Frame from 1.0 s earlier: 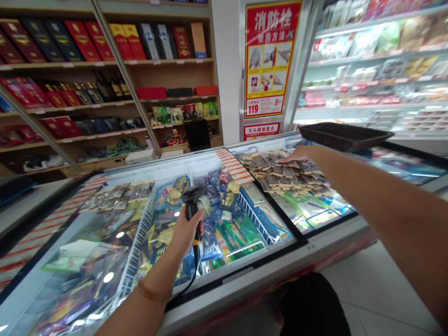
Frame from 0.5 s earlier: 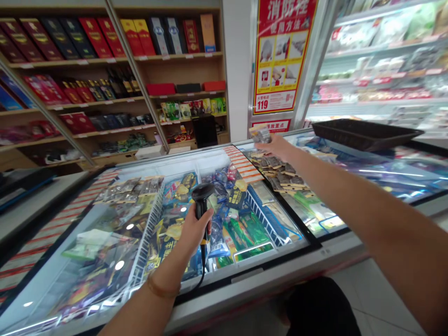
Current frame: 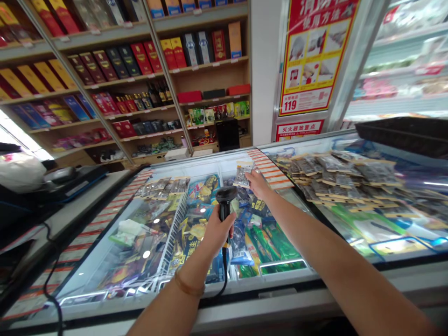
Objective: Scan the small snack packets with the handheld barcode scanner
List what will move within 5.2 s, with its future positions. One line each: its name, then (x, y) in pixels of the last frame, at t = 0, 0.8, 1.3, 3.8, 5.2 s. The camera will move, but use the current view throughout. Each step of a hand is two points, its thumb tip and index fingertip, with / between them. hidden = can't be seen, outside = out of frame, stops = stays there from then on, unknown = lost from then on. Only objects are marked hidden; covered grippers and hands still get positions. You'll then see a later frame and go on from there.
black handheld barcode scanner: (225, 200) (235, 202) (181, 195) (238, 200) (226, 200)
left hand: (239, 212)/(230, 213) (248, 219)/(237, 216) (196, 204)/(189, 207) (252, 215)/(241, 212) (241, 208)/(231, 210)

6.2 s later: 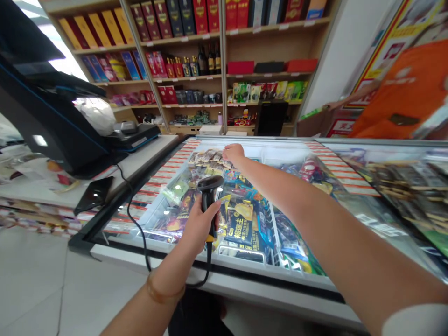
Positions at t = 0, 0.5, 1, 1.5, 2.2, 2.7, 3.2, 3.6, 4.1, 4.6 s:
black handheld barcode scanner: (209, 189) (323, 192) (315, 191) (318, 192) (307, 187) (306, 187) (318, 191) (315, 194) (314, 193) (300, 189)
small brown snack packet: hidden hidden hidden outside (313, 184) (306, 180) (309, 165) (307, 164) (306, 164) (302, 167)
left hand: (225, 200)/(215, 204) (351, 208)/(322, 205) (340, 205)/(315, 204) (341, 208)/(318, 204) (328, 200)/(307, 199) (330, 200)/(309, 200) (338, 208)/(319, 205) (330, 214)/(315, 205) (327, 214)/(314, 205) (321, 201)/(302, 201)
right hand: (222, 152)/(225, 149) (339, 166)/(337, 165) outside outside (327, 196)/(325, 198) (301, 188)/(316, 185) (311, 159)/(306, 160) (307, 162)/(305, 162) (305, 163)/(303, 162) (303, 162)/(302, 165)

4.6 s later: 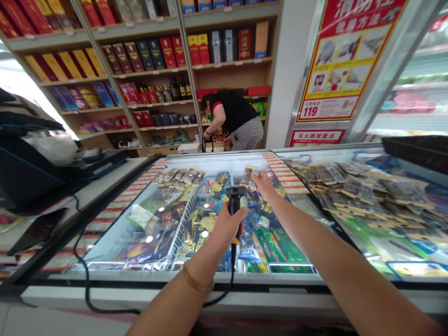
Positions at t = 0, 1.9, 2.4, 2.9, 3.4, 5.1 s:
black handheld barcode scanner: (235, 198) (251, 201) (252, 200) (254, 201) (254, 201) (248, 198)
left hand: (249, 206)/(238, 209) (265, 211)/(254, 213) (266, 213)/(254, 212) (266, 217)/(257, 213) (267, 217)/(257, 212) (262, 208)/(251, 211)

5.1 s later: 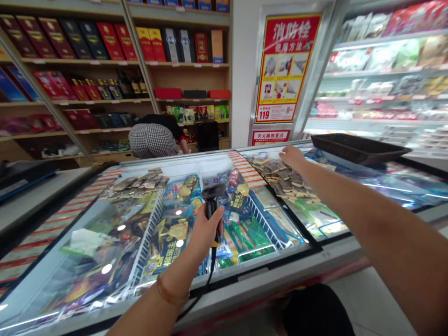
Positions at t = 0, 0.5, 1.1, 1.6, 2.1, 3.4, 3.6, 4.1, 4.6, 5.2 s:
black handheld barcode scanner: (212, 198) (208, 199) (207, 201) (212, 203) (213, 204) (61, 258) (100, 242) (199, 197) (194, 198) (200, 198)
small brown snack packet: hidden hidden (228, 165) (217, 177) (216, 177) (138, 203) (124, 208) hidden hidden hidden
small brown snack packet: hidden hidden hidden hidden hidden hidden hidden hidden (267, 167) (216, 176)
left hand: (225, 206)/(216, 211) (221, 210)/(211, 211) (220, 211)/(210, 213) (224, 215)/(215, 216) (225, 216)/(216, 217) (84, 261)/(83, 270) (117, 249)/(113, 258) (212, 203)/(204, 208) (208, 205)/(200, 209) (213, 208)/(203, 210)

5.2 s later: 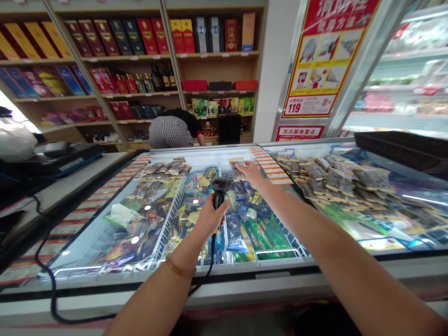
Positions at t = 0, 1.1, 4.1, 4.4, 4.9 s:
black handheld barcode scanner: (221, 189) (228, 193) (223, 187) (227, 187) (233, 191)
left hand: (234, 200)/(223, 201) (238, 207)/(228, 207) (236, 197)/(225, 197) (239, 200)/(228, 199) (243, 205)/(235, 202)

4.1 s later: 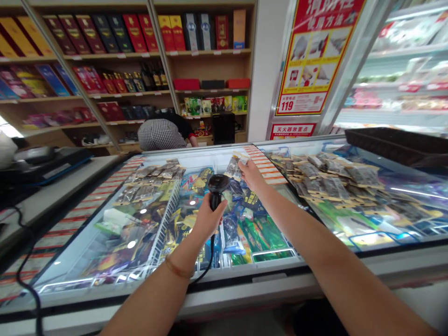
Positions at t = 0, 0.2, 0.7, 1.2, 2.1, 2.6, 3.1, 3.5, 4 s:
black handheld barcode scanner: (217, 189) (221, 190) (228, 193) (226, 194) (229, 195) (213, 193) (156, 221) (137, 227) (160, 214)
small brown snack packet: (236, 167) (236, 170) (234, 171) (236, 170) (235, 170) (232, 177) (175, 189) (161, 191) (170, 187)
left hand: (230, 200)/(220, 200) (234, 203)/(223, 201) (238, 207)/(230, 205) (239, 204)/(229, 205) (235, 213)/(229, 205) (226, 206)/(216, 205) (165, 239)/(160, 238) (147, 243)/(145, 240) (171, 229)/(164, 232)
right hand: (236, 161)/(238, 163) (234, 165)/(236, 168) (234, 165)/(236, 168) (236, 166)/(239, 169) (237, 167)/(236, 167) (232, 170)/(235, 170) (168, 197)/(176, 190) (159, 202)/(162, 196) (188, 185)/(188, 185)

